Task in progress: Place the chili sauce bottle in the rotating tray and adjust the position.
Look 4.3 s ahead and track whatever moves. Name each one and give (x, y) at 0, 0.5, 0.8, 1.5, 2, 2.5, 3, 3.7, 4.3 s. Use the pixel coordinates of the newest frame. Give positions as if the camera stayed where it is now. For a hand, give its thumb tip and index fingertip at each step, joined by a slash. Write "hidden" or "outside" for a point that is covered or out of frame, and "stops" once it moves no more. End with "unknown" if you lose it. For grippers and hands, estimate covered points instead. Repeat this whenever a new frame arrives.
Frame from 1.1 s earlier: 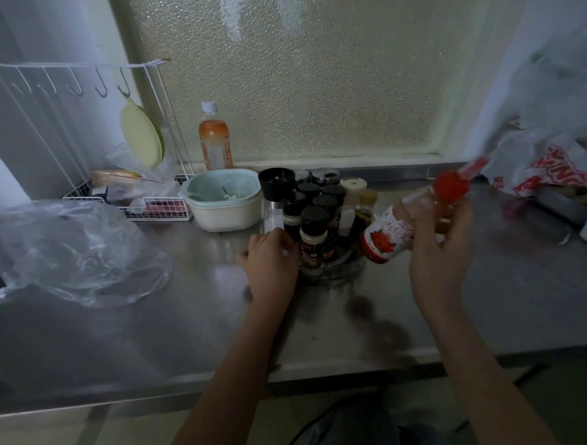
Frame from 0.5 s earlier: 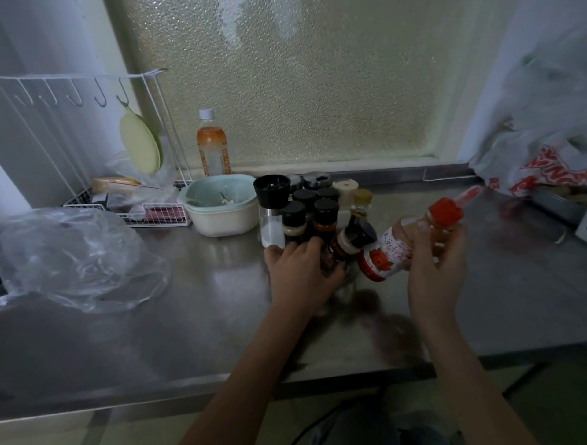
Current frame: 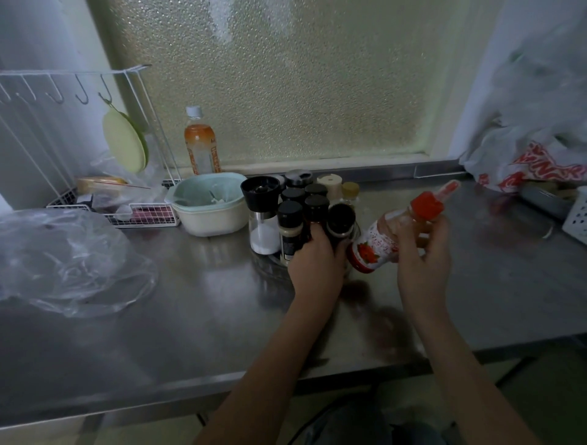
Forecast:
chili sauce bottle with red nozzle cap: (394, 234) (389, 231) (367, 219) (252, 213) (262, 208) (260, 214) (254, 208) stops
black-capped spice jar with pale powder: (339, 231) (343, 222) (343, 224) (340, 229) (336, 229) (331, 230) (323, 241) (316, 234) (327, 219)
small yellow-capped bottle: (349, 195) (349, 195) (349, 195) (349, 195) (349, 195) (345, 209) (341, 220) (356, 227) (336, 230)
left hand: (344, 235)/(319, 228) (338, 231)/(326, 250) (345, 247)/(331, 229) (270, 232)/(253, 218) (274, 227)/(263, 213) (275, 238)/(251, 216) (284, 245)/(269, 246) (317, 255)/(299, 266) (293, 248)/(290, 239)
right hand: (406, 218)/(414, 212) (400, 215)/(408, 207) (371, 209)/(382, 198) (375, 212)/(379, 192) (294, 218)/(292, 201) (304, 226)/(321, 182) (337, 232)/(353, 223) (339, 234)/(353, 225) (320, 243)/(337, 226)

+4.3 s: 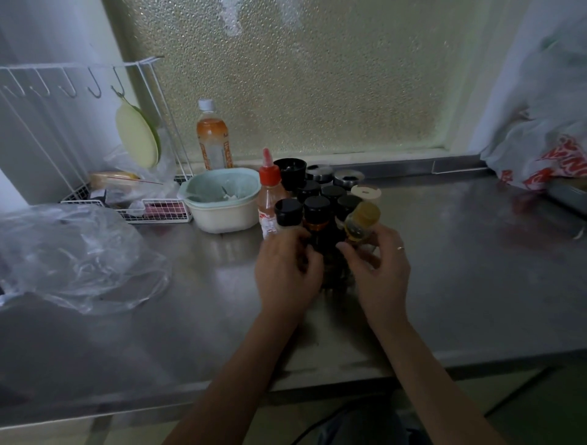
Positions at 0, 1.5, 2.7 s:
clear round rotating spice tray: (326, 261) (327, 266) (323, 217)
small yellow-capped bottle: (358, 229) (338, 232) (338, 232)
left hand: (310, 248)/(306, 238) (314, 248)/(304, 253) (336, 236)/(325, 238)
right hand: (339, 243)/(356, 224) (354, 233)/(371, 221) (342, 235)/(353, 237)

